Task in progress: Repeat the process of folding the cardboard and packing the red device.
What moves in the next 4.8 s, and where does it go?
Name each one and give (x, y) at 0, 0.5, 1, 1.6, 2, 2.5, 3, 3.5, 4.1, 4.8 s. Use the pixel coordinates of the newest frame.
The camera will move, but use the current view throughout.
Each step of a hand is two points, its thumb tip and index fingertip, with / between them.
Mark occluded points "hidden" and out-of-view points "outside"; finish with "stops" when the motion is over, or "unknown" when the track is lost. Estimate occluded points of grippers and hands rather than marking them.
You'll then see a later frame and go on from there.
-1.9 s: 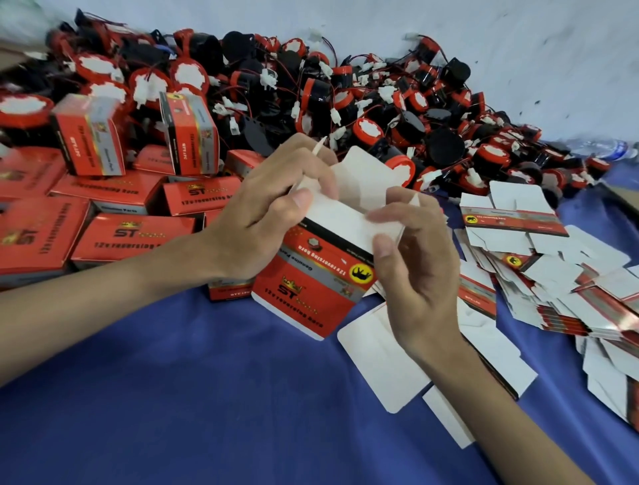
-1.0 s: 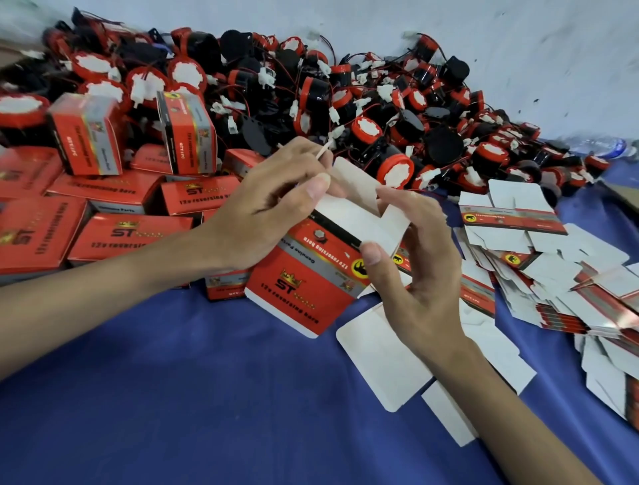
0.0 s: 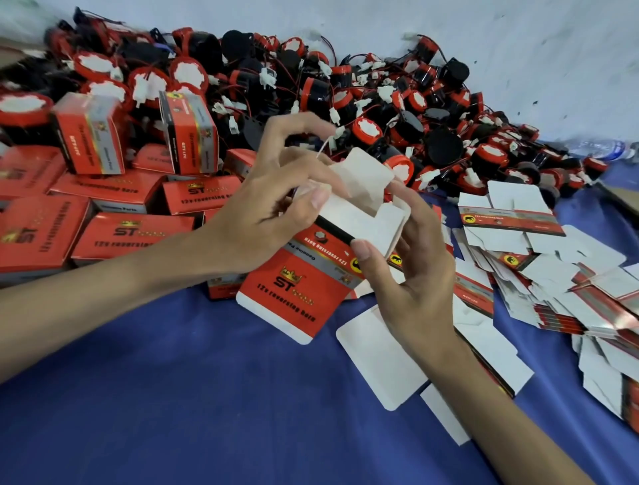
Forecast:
red printed cardboard box: (319, 250) (318, 254) (309, 260) (310, 273) (309, 272) (313, 264) (307, 263) (312, 265) (312, 276) (364, 222)
left hand: (327, 180)/(349, 185) (325, 181)/(345, 169) (315, 186)/(338, 215) (334, 198)/(337, 221) (328, 192)/(329, 227) (319, 176)/(336, 196) (312, 173)/(327, 208) (323, 182)/(336, 177) (315, 185)/(322, 224) (334, 209)/(319, 119)
right hand: (362, 232)/(389, 179) (362, 232)/(359, 186) (362, 235)/(362, 176) (354, 258)/(343, 197) (351, 260)/(357, 175) (368, 233)/(380, 202) (341, 238)/(346, 192) (353, 230)/(340, 205) (339, 238)/(326, 237) (347, 256)/(405, 194)

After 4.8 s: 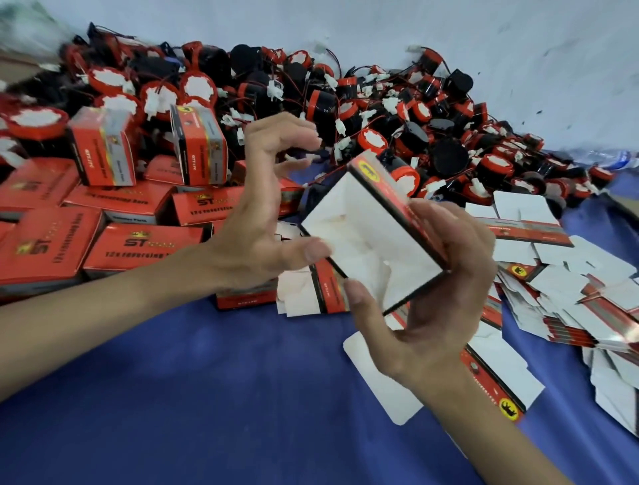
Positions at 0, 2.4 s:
red printed cardboard box: (374, 235) (354, 255)
left hand: (346, 223)/(330, 133) (330, 290)/(356, 197)
right hand: (357, 268)/(415, 207) (336, 303)/(363, 250)

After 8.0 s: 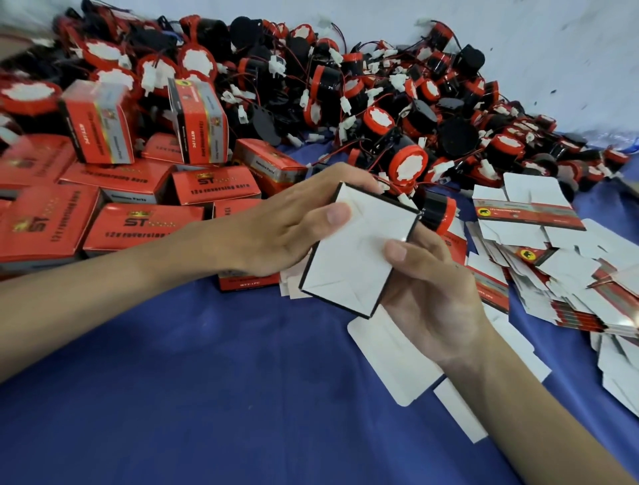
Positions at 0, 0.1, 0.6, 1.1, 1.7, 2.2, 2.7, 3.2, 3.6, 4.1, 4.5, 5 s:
red printed cardboard box: (357, 250) (372, 220) (367, 220) (359, 214) (353, 215) (355, 219) (354, 255) (357, 245) (357, 249) (357, 244) (353, 243) (349, 246)
red and black round horn with wire: (436, 212) (436, 212) (436, 212) (431, 218) (411, 193) (436, 179) (361, 213) (355, 235) (355, 240) (354, 238) (349, 238) (346, 238)
left hand: (359, 191)/(370, 189) (375, 194)/(381, 167) (365, 209)/(366, 174) (359, 228)/(350, 170) (354, 240)/(356, 175) (351, 241)/(354, 176) (379, 263)/(374, 182) (365, 242)/(369, 189) (365, 252)/(377, 205) (374, 247)/(364, 227) (372, 248)/(366, 224) (365, 252)/(369, 224)
right hand: (382, 262)/(355, 210) (349, 256)/(361, 219) (421, 211)/(423, 189) (403, 238)/(432, 200) (388, 231)/(425, 176) (434, 194)/(465, 182) (404, 212)/(394, 206) (383, 238)/(365, 227) (376, 244)/(357, 220) (414, 231)/(403, 226) (396, 239)/(380, 204) (352, 251)/(356, 212)

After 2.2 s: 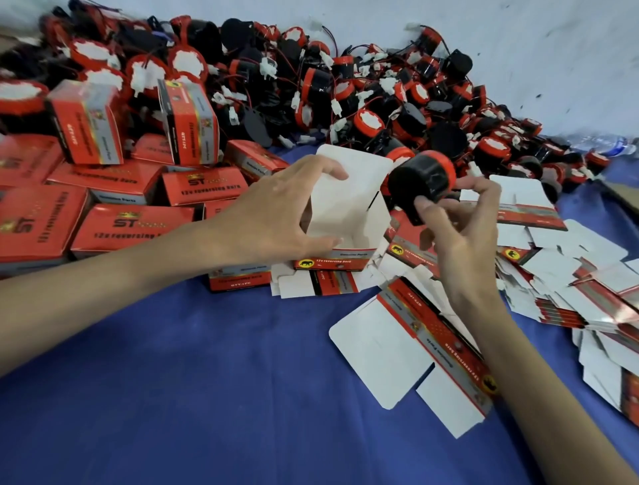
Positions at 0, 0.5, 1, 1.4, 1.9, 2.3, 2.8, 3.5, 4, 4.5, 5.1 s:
red printed cardboard box: (344, 220) (344, 255) (347, 246) (347, 249) (347, 244) (343, 244) (339, 246) (341, 254) (338, 254) stops
red and black round horn with wire: (421, 181) (349, 213) (343, 235) (343, 240) (342, 238) (337, 237) (335, 238) (339, 246) (339, 250) hidden hidden
left hand: (341, 241)/(344, 177) (368, 263)/(363, 184) (355, 242)/(358, 191) (355, 252)/(366, 206) (362, 247)/(354, 228) (361, 248)/(355, 224) (355, 253)/(358, 225) (334, 252)/(366, 208) (332, 265)/(367, 208) (341, 268)/(363, 204) (342, 269)/(369, 193)
right hand: (422, 196)/(451, 183) (392, 213)/(382, 207) (372, 238)/(355, 228) (366, 245)/(347, 221) (402, 232)/(392, 227) (384, 240)/(369, 205) (341, 251)/(345, 213) (335, 235)/(359, 196) (340, 231)/(363, 211) (338, 236)/(354, 192) (335, 230)/(335, 238)

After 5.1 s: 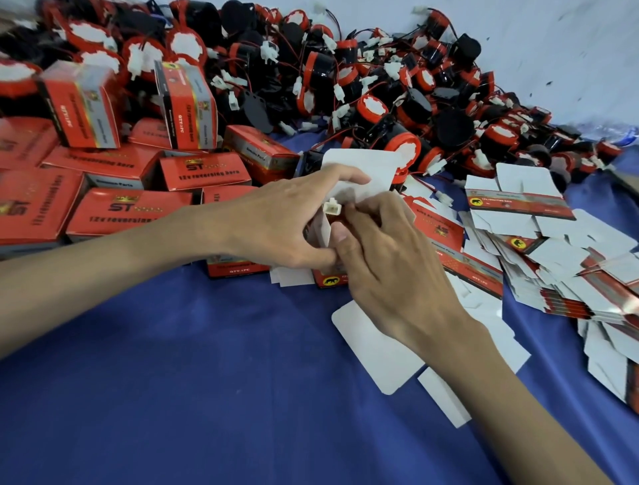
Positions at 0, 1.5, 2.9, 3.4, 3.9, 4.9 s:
red printed cardboard box: (337, 235) (344, 239) (339, 248) (339, 246) (358, 243) (346, 253)
left hand: (342, 255)/(371, 177) (351, 271)/(380, 183) (351, 253)/(383, 185) (342, 253)/(384, 189) (357, 206)/(373, 176) (361, 242)/(371, 210)
right hand: (335, 215)/(336, 224) (341, 242)/(325, 237) (358, 247)/(331, 241) (348, 246)/(331, 253) (422, 204)/(413, 195) (401, 220)/(366, 212)

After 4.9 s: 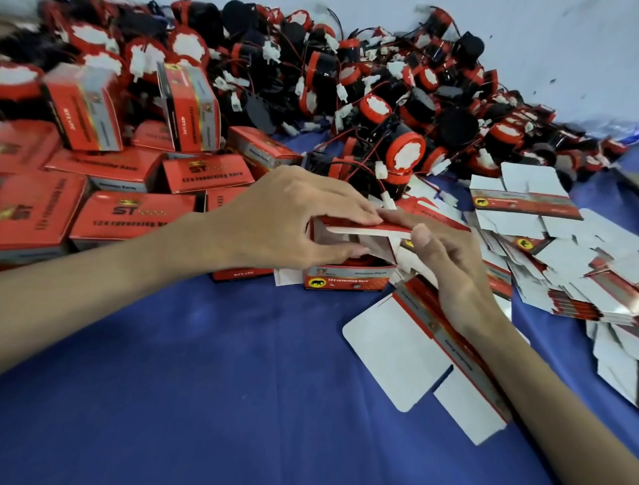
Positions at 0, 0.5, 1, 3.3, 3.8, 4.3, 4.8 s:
red printed cardboard box: (351, 255) (348, 251) (351, 253) (351, 253) (360, 249) (352, 255) (356, 237)
left hand: (367, 244)/(376, 211) (357, 238)/(362, 204) (367, 268)/(368, 220) (361, 251)/(363, 228) (356, 250)/(362, 227) (364, 270)/(380, 218) (363, 255)/(389, 207)
right hand: (407, 222)/(372, 213) (376, 239)/(374, 209) (375, 249)/(378, 220) (370, 249)/(374, 218) (375, 256)/(376, 231) (365, 270)/(362, 235) (440, 209)/(452, 183)

